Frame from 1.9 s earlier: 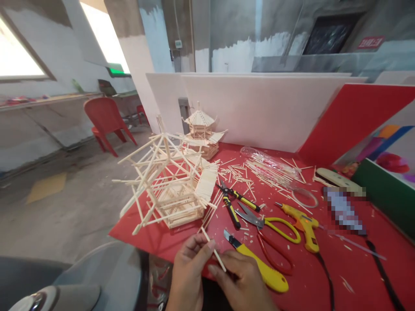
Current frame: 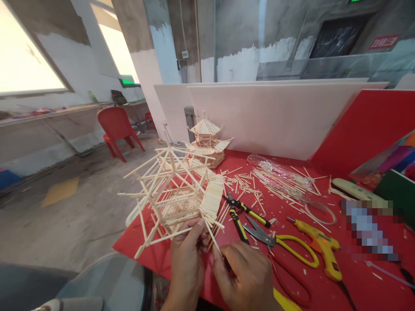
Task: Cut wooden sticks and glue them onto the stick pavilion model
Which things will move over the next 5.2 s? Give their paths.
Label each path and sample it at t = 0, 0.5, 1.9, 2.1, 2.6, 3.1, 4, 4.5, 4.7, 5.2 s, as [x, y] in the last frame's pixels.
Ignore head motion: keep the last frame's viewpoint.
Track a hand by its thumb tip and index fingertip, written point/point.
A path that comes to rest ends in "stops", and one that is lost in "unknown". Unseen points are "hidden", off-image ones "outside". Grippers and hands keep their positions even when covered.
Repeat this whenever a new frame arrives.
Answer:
yellow utility knife: [280, 299] [280, 299] hidden hidden hidden hidden [262, 282] stops
short wooden stick: [213, 237] [214, 237] [217, 237] [218, 237] [218, 236] [218, 236] [228, 274] [233, 273] [234, 268] [230, 266]
left hand: [206, 221]/[203, 227] [208, 221]/[204, 226] [208, 220]/[206, 223] [207, 220]/[206, 222] [207, 220]/[206, 222] [208, 220]/[206, 223] [232, 263]/[231, 272] [239, 263]/[237, 268] [240, 267]/[237, 268] [240, 267]/[239, 264]
right hand: [220, 251]/[223, 266] [219, 252]/[223, 267] [212, 228]/[212, 247] [213, 228]/[212, 247] [213, 228]/[212, 247] [212, 228]/[210, 247] [258, 287]/[258, 271] [270, 302]/[256, 272] stops

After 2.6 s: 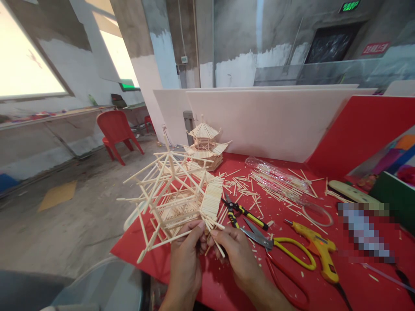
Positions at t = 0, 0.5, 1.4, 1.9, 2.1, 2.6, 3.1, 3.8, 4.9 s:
yellow utility knife: hidden hidden [260, 286] [258, 288] [259, 284] [259, 285] [257, 282] [256, 280] [253, 281]
short wooden stick: [215, 239] [215, 239] [226, 277] [231, 276] [232, 271] [228, 269] [234, 265] [231, 264] [229, 266]
left hand: [205, 223]/[204, 225] [206, 223]/[204, 226] [229, 266]/[229, 275] [237, 266]/[235, 271] [238, 270]/[235, 271] [238, 270]/[237, 267] [236, 262]/[233, 281] [235, 262]/[229, 295] [231, 264]/[227, 291]
right hand: [211, 231]/[210, 250] [210, 231]/[208, 250] [256, 290]/[256, 274] [268, 305]/[254, 275] [267, 300]/[254, 274] [267, 302]/[254, 274] [266, 301]/[252, 273] [265, 301]/[252, 270] [262, 302]/[250, 271]

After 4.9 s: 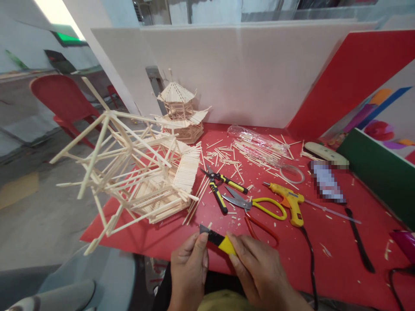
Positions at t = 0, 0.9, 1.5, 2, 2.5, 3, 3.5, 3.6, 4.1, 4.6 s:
yellow utility knife: [227, 245] [224, 247] [223, 246] [222, 246] [222, 246] [221, 236] [246, 252] stops
short wooden stick: [205, 235] [204, 233] [202, 234] [202, 236] [203, 235] [189, 227] [174, 231] [176, 227] [179, 214] [180, 210]
left hand: [206, 234]/[204, 257] [204, 233]/[206, 254] [202, 233]/[202, 258] [203, 233]/[201, 251] [202, 234]/[202, 252] [187, 232]/[190, 232] [179, 228]/[177, 229] [178, 226]/[178, 226] [172, 203]/[173, 204] [173, 196]/[173, 202]
right hand: [237, 259]/[226, 236] [233, 259]/[221, 238] [232, 260]/[223, 236] [233, 258]/[222, 236] [232, 256]/[222, 236] [227, 249]/[227, 230] [188, 255]/[180, 254] [191, 245]/[181, 247] [193, 229]/[184, 232] [195, 220]/[188, 227]

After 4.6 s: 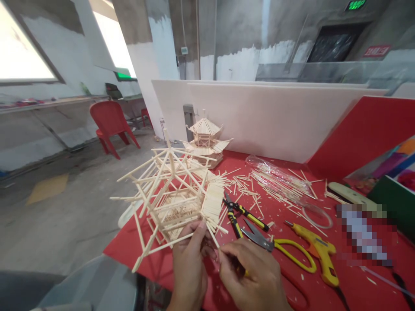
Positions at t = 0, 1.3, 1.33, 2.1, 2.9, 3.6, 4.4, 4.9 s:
short wooden stick: [213, 238] [217, 242] [217, 242] [216, 242] [214, 239] [267, 298] [244, 245] [244, 240]
left hand: [208, 223]/[204, 227] [209, 224]/[206, 227] [209, 223]/[206, 227] [208, 224]/[204, 228] [208, 224]/[206, 227] [253, 295]/[271, 298] [245, 254]/[239, 254] [244, 251]/[238, 248]
right hand: [228, 252]/[222, 258] [220, 250]/[219, 248] [220, 250]/[219, 247] [220, 241]/[215, 237] [220, 243]/[213, 239] [264, 296]/[258, 305] [287, 270]/[275, 239] [233, 223]/[239, 204]

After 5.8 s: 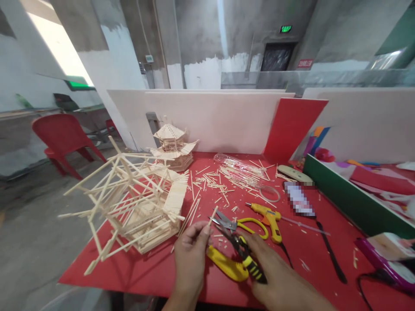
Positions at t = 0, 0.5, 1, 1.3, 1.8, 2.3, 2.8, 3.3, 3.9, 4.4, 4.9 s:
short wooden stick: [212, 218] [215, 229] [219, 230] [219, 233] [221, 236] [212, 226] [208, 224] [197, 229] [198, 239] [207, 244] [202, 259]
black and yellow snips: [243, 249] [227, 248] [230, 249] [231, 251] [232, 255] [236, 255] [228, 212] [216, 205] stops
scissors with red and yellow handles: [237, 226] [237, 226] [237, 226] [237, 226] [237, 226] [237, 226] [237, 226] [234, 228] [241, 235] [239, 255] [232, 262]
left hand: [212, 226]/[210, 228] [211, 241]/[212, 245] [216, 247]/[220, 250] [213, 243]/[213, 265] [215, 246]/[214, 255] [209, 234]/[207, 249] [206, 226]/[208, 232] [199, 229]/[201, 233] [199, 238]/[202, 242] [209, 242]/[214, 246] [202, 247]/[206, 264]
right hand: [256, 282]/[237, 235] [241, 274]/[229, 230] [247, 280]/[229, 239] [247, 282]/[228, 233] [251, 289]/[226, 238] [257, 295]/[222, 246] [231, 233]/[226, 227] [229, 223]/[228, 220] [250, 248]/[243, 228] [238, 282]/[235, 249] [225, 287]/[221, 251]

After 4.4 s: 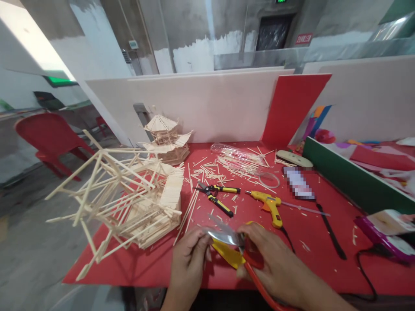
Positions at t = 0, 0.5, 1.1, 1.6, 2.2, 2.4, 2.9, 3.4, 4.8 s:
short wooden stick: [207, 236] [202, 251] hidden hidden hidden hidden hidden hidden hidden
scissors with red and yellow handles: [241, 243] [234, 250] [234, 250] [229, 249] [227, 263] [227, 262] [232, 264] [235, 262] [231, 259]
left hand: [209, 235]/[214, 238] [202, 239]/[206, 256] [203, 243]/[207, 257] [198, 246]/[203, 258] [180, 265]/[188, 287] [181, 261]/[186, 286] [192, 261]/[193, 289] [196, 258]/[199, 282] [192, 250]/[196, 272]
right hand: [240, 270]/[236, 238] [228, 276]/[222, 241] [227, 274]/[222, 242] [230, 264]/[218, 241] [218, 297]/[212, 256] [221, 296]/[214, 259] [227, 297]/[218, 255] [231, 288]/[220, 252] [223, 295]/[218, 251]

